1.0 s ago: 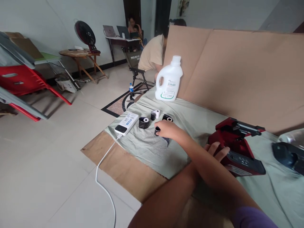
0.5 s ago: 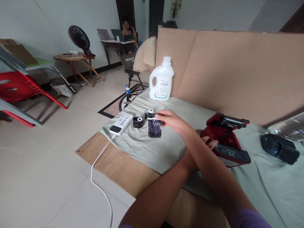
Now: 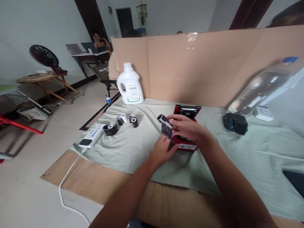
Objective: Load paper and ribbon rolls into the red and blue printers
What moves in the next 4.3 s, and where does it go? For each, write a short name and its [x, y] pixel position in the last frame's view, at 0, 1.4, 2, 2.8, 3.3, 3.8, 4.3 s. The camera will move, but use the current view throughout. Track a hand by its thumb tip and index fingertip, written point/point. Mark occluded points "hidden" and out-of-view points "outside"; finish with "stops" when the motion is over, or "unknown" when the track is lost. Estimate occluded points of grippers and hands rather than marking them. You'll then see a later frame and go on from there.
black paper roll with loose end: [165, 124] [191, 129] [187, 129] stops
red printer with black lid: [186, 129] [189, 135] [187, 133] stops
left hand: [177, 144]/[176, 136] [190, 125]/[189, 126] [176, 126]/[177, 113] [177, 127]/[178, 114] [177, 129]/[179, 115] stops
right hand: [168, 122]/[167, 122] [202, 121]/[200, 119] [200, 132]/[198, 117] [201, 127]/[197, 119] [199, 128]/[196, 119] [201, 128]/[197, 119] [198, 130]/[196, 118]

